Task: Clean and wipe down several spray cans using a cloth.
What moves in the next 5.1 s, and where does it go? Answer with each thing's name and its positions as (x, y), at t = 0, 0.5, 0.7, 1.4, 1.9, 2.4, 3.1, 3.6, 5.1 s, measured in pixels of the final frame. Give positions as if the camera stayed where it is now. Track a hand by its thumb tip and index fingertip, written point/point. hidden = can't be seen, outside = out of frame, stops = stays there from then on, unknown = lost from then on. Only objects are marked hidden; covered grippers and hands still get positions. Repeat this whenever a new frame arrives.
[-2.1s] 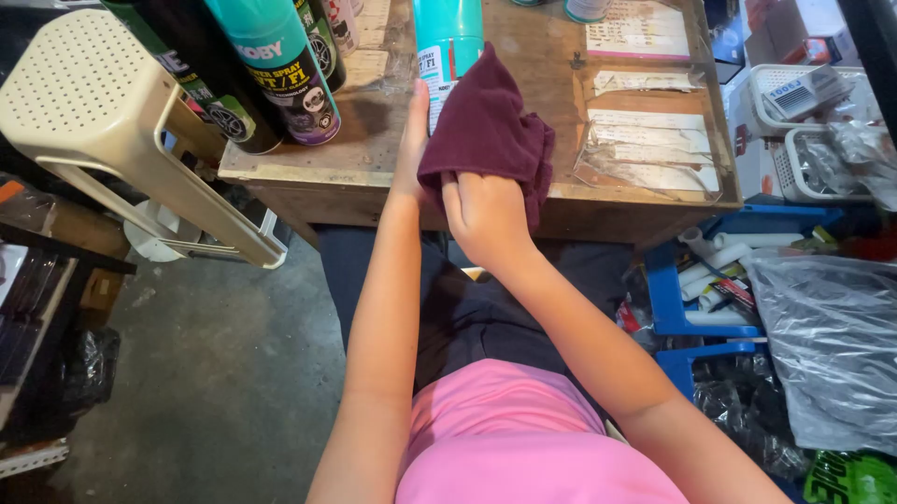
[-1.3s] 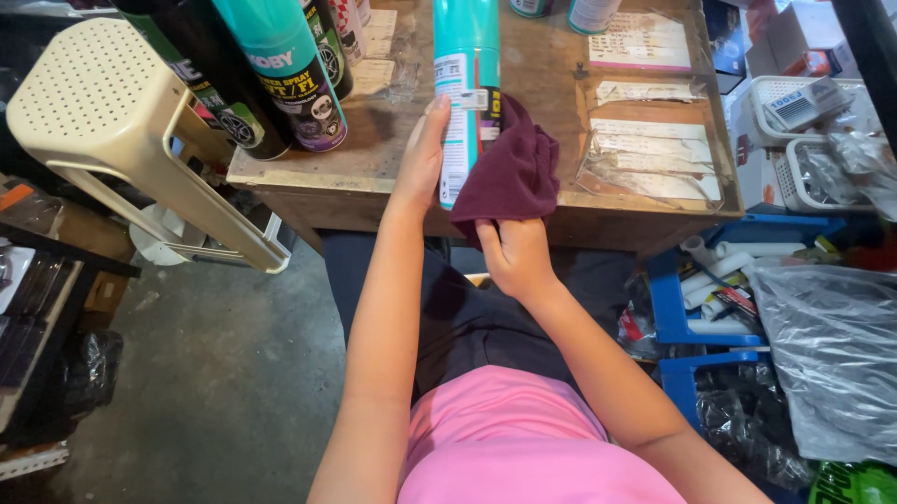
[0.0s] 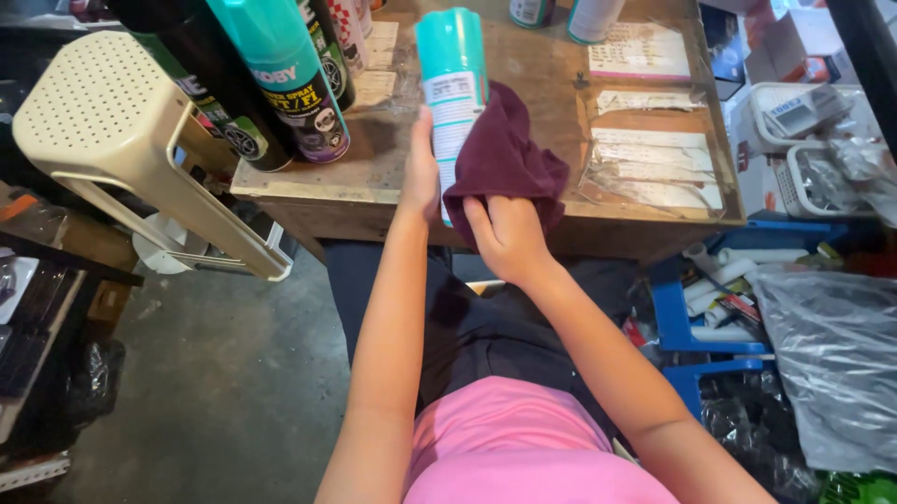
teal and white KOBY spray can: (453, 115) (461, 146) (449, 131) (456, 136) (468, 202) (470, 134) (462, 130) (467, 179) (471, 160)
maroon cloth: (507, 157) (508, 75) (513, 129) (512, 116) (491, 75) (498, 172) (500, 175) (504, 161) (515, 164)
left hand: (439, 95)/(450, 103) (465, 122)/(460, 112) (454, 109)/(452, 108) (451, 98)/(457, 89) (450, 134)/(453, 109) (440, 108)/(456, 103) (447, 101)/(460, 102) (443, 118)/(452, 100) (437, 121)/(469, 123)
right hand: (461, 200)/(470, 195) (463, 79)/(477, 84) (455, 165)/(477, 164) (456, 146)/(480, 169) (452, 103)/(464, 106) (451, 231)/(452, 211) (439, 222)/(461, 239) (449, 58)/(464, 62) (489, 110)/(475, 64)

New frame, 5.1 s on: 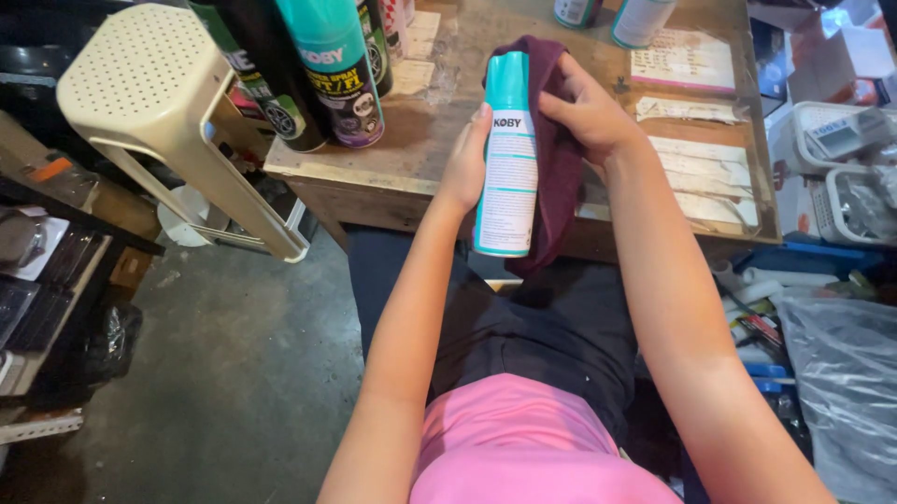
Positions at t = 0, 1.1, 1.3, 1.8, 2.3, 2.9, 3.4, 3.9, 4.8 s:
maroon cloth: (555, 161) (549, 177) stops
left hand: (481, 111)/(510, 117) (480, 106)/(509, 118) (486, 109)/(512, 123) (496, 110)/(523, 130) (492, 114)/(515, 133) (485, 112)/(514, 130) (482, 108)/(508, 126) (491, 103)/(509, 130) (500, 107)/(512, 111)
right hand: (536, 104)/(525, 56) (541, 107)/(535, 62) (551, 113)/(538, 63) (563, 100)/(537, 73) (553, 101)/(533, 77) (561, 85)/(539, 73) (565, 85)/(544, 64) (527, 111)/(556, 59) (537, 110)/(559, 67)

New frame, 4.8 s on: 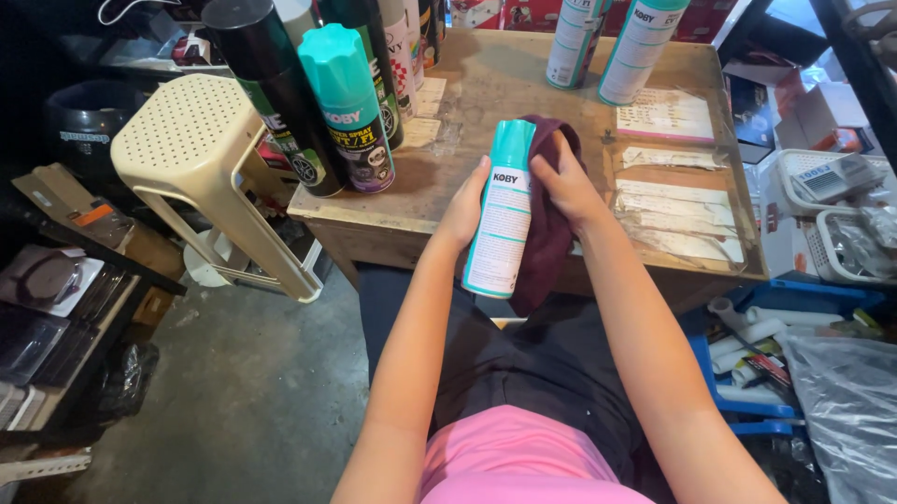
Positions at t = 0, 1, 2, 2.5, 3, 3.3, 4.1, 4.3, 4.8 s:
left hand: (495, 161)/(507, 165) (480, 155)/(492, 167) (478, 151)/(504, 172) (508, 166)/(521, 196) (512, 166)/(524, 192) (512, 167)/(523, 194) (512, 172)/(520, 182) (510, 172)/(519, 182) (498, 173)/(518, 196)
right hand: (529, 163)/(548, 128) (509, 150)/(527, 121) (530, 159)/(530, 122) (537, 153)/(540, 134) (557, 131)/(544, 142) (561, 131)/(541, 145) (527, 186)/(543, 136) (545, 158)/(550, 143) (573, 135)/(552, 149)

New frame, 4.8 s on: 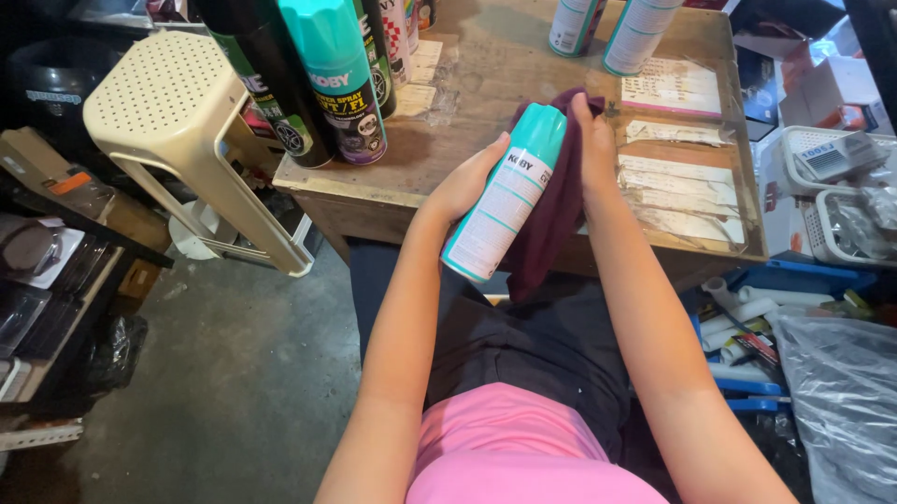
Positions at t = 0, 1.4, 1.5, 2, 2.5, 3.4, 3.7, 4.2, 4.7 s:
teal and white KOBY spray can: (507, 192) (502, 190) (502, 188) (505, 186) (500, 174) (494, 168) (505, 116) (485, 222) (493, 199)
maroon cloth: (556, 199) (553, 197) (553, 195) (553, 188) (547, 155) (528, 170) (527, 175) (522, 174) (529, 183)
left hand: (501, 139)/(521, 166) (509, 134)/(519, 146) (510, 134)/(520, 146) (509, 132)/(519, 143) (485, 121)/(494, 135) (487, 134)/(503, 136) (488, 130)/(501, 134) (475, 141)/(496, 134) (483, 147)/(495, 142)
right hand: (582, 99)/(558, 114) (549, 92)/(553, 117) (558, 86)/(554, 120) (558, 154)/(584, 107) (554, 164)/(535, 176) (475, 227)/(496, 218) (471, 200)/(493, 198) (485, 108)/(513, 110) (526, 71)/(527, 103)

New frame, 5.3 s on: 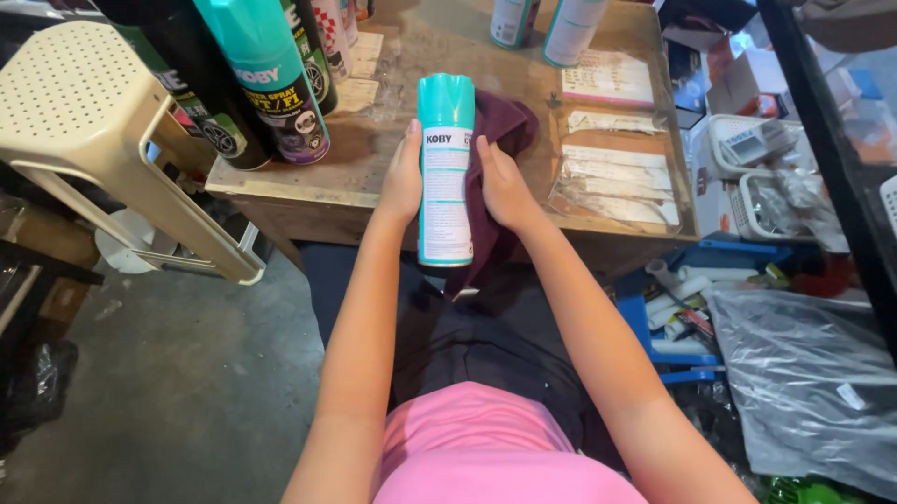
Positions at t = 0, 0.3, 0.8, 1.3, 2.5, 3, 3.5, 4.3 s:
maroon cloth: (488, 182) (484, 182) (486, 175) (480, 161) (488, 149) (507, 151) (497, 160) (504, 182)
left hand: (423, 120)/(431, 119) (428, 119)/(443, 111) (428, 118)/(443, 114) (411, 119)/(434, 124) (425, 118)/(438, 112) (447, 110)/(452, 115) (428, 126)/(448, 125) (430, 132)/(452, 131)
right hand: (486, 143)/(462, 144) (490, 134)/(448, 144) (455, 113)/(477, 89) (429, 81)/(441, 76) (486, 141)/(481, 129) (527, 134)/(509, 116) (481, 114)/(484, 87) (472, 89)/(469, 83)

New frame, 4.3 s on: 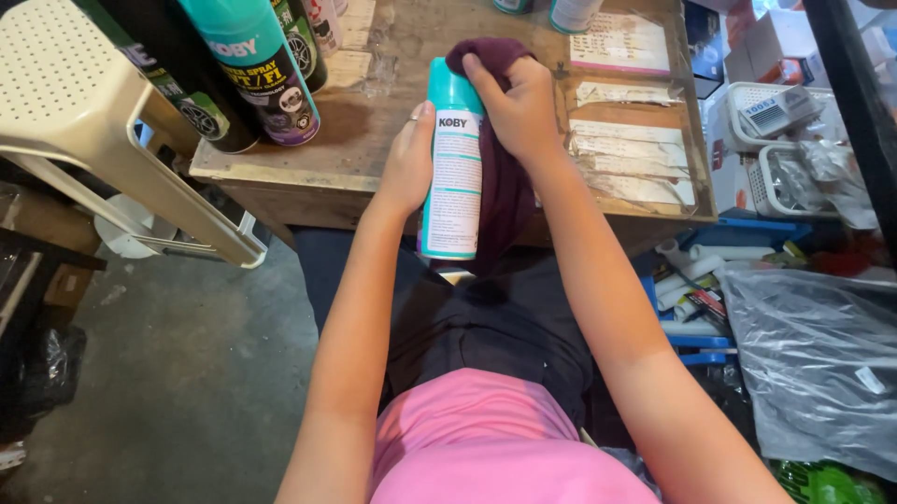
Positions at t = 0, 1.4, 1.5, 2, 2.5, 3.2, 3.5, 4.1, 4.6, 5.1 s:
maroon cloth: (502, 165) (496, 163) (497, 163) (502, 162) (507, 179) (513, 114) (509, 145) (514, 138) (518, 145) (513, 198)
left hand: (424, 110)/(448, 108) (419, 121)/(443, 107) (419, 122)/(445, 105) (428, 126)/(446, 103) (431, 123)/(451, 106) (437, 111)/(456, 106) (440, 105)/(457, 103) (433, 111)/(453, 105) (444, 113)/(462, 107) (476, 129)/(463, 146)
right hand: (468, 63)/(466, 56) (445, 65)/(444, 50) (446, 66)/(444, 52) (468, 51)/(466, 42) (496, 94)/(494, 91) (518, 42)/outside (494, 94)/(492, 93) (491, 194)/(494, 172) (478, 208)/(489, 185) (554, 161)/(539, 195)

